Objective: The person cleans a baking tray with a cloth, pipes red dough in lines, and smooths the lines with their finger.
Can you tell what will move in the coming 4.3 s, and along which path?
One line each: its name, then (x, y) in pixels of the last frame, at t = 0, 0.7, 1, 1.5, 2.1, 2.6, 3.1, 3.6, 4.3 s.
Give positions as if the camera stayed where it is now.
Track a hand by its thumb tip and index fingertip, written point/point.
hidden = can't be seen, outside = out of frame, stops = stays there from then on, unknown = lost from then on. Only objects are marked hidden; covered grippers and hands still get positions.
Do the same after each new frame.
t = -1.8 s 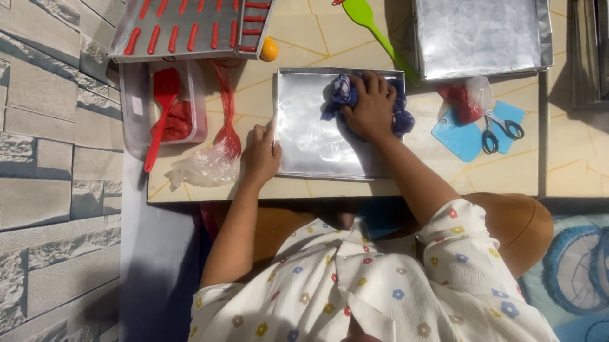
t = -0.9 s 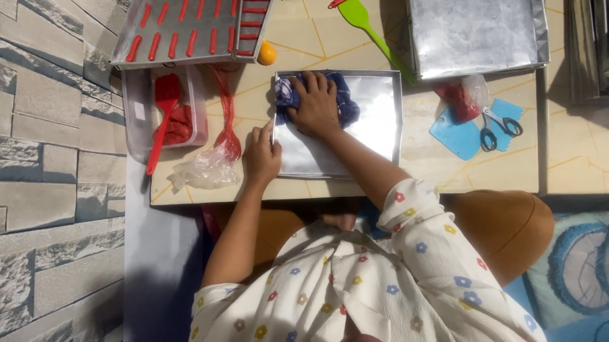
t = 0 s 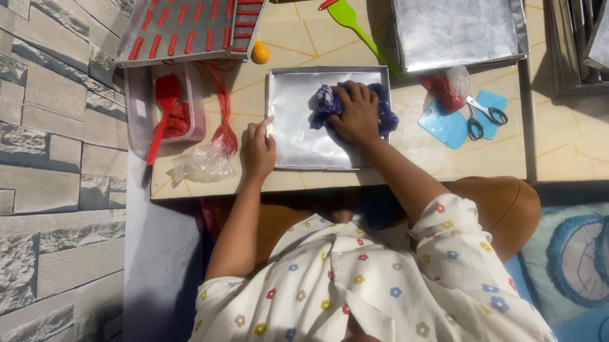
blue checked cloth: (354, 109) (350, 139) (333, 138) (309, 137) (302, 113) (299, 90) (303, 97) (345, 94) (350, 116)
right hand: (330, 118)/(332, 90) (320, 146)/(325, 120) (304, 150)/(306, 125) (280, 156)/(279, 135) (277, 128)/(274, 108) (275, 98)/(275, 72) (281, 110)/(277, 87) (321, 101)/(323, 75) (325, 123)/(327, 97)

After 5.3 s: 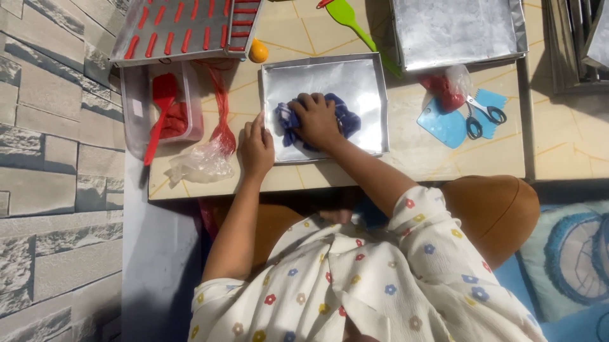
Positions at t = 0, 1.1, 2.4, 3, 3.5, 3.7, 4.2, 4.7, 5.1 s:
blue checked cloth: (318, 121) (597, 126) (580, 131) stops
piping bag filled with red dough: (448, 89) (448, 89) (443, 79) (412, 90) (418, 91) (414, 92) (402, 100) (395, 99) (391, 100)
right hand: (296, 129)/(290, 106) (606, 75)/(602, 82) (442, 87)/(438, 80) (406, 87)/(400, 82) (406, 91)/(407, 70) (406, 89)/(402, 72) (402, 88)/(384, 85) (399, 107)/(382, 83) (390, 108)/(379, 86)

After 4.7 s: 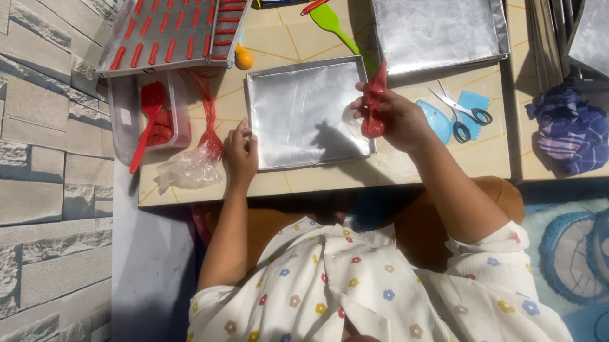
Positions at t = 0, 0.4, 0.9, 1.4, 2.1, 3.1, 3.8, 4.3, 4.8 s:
small silver baking tray: (310, 113) (309, 113) (310, 115) (311, 116) (310, 117) (318, 131) (320, 142) stops
piping bag filled with red dough: (374, 103) (368, 104) (367, 112) (363, 119) (357, 125) (344, 131) (306, 102) stops
left hand: (253, 136)/(248, 122) (251, 137)/(248, 124) (257, 136)/(250, 124) (260, 139)/(251, 124) (259, 139)/(251, 124) (260, 144)/(257, 127) (260, 145)/(260, 128) (261, 139)/(260, 125) (262, 122)/(263, 106)
right hand: (379, 110)/(362, 87) (371, 111)/(359, 90) (362, 111)/(351, 108) (355, 116)/(350, 119) (341, 122)/(341, 132) (329, 132)/(330, 131) (292, 102)/(297, 104) stops

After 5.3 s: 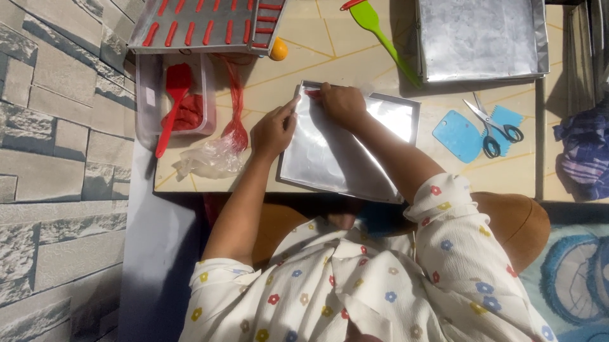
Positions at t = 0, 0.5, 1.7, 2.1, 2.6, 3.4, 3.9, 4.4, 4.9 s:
piping bag filled with red dough: (329, 98) (336, 98) (352, 102) (355, 102) (363, 104) (327, 116) (325, 116) (329, 117) (338, 119)
right hand: (326, 97)/(330, 97) (331, 97)/(337, 99) (341, 99)/(348, 103) (345, 99)/(353, 104) (347, 103)/(360, 108) (313, 116)/(324, 118) (311, 116)/(325, 120) (314, 117)/(328, 123) (326, 119)/(335, 124)

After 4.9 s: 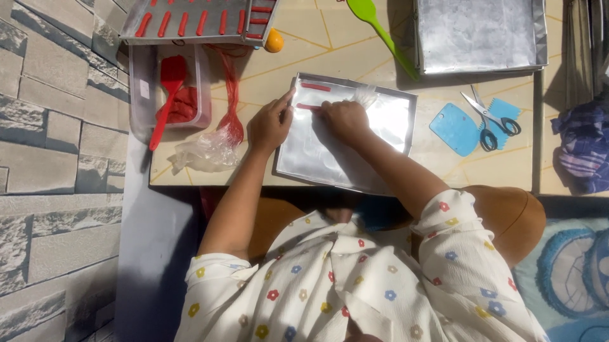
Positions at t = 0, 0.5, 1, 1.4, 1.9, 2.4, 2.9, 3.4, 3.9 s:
piping bag filled with red dough: (335, 112) (341, 113) (346, 114) (348, 114) (349, 115) (348, 117) (325, 129) stops
right hand: (323, 111)/(332, 117) (329, 113)/(338, 118) (336, 115)/(343, 119) (338, 117)/(345, 121) (339, 120)/(347, 123) (332, 119)/(344, 128) (311, 129)/(322, 132) (302, 132)/(315, 133) (304, 131)/(315, 136)

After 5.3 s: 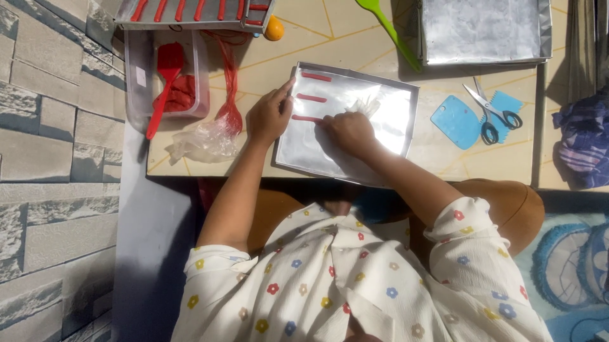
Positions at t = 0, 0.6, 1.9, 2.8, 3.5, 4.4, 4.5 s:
piping bag filled with red dough: (341, 123) (344, 124) (378, 118) (343, 118) (349, 129) (337, 122) (338, 123)
left hand: (290, 97)/(294, 80) (290, 97)/(295, 81) (281, 91)/(279, 73) (354, 138)/(342, 120) (372, 144)/(356, 127) (354, 133)/(336, 116) (356, 134)/(338, 117)
right hand: (328, 123)/(334, 129) (333, 125)/(337, 130) (375, 125)/(372, 108) (366, 146)/(358, 124) (363, 144)/(360, 136) (369, 134)/(363, 133) (369, 134)/(364, 134)

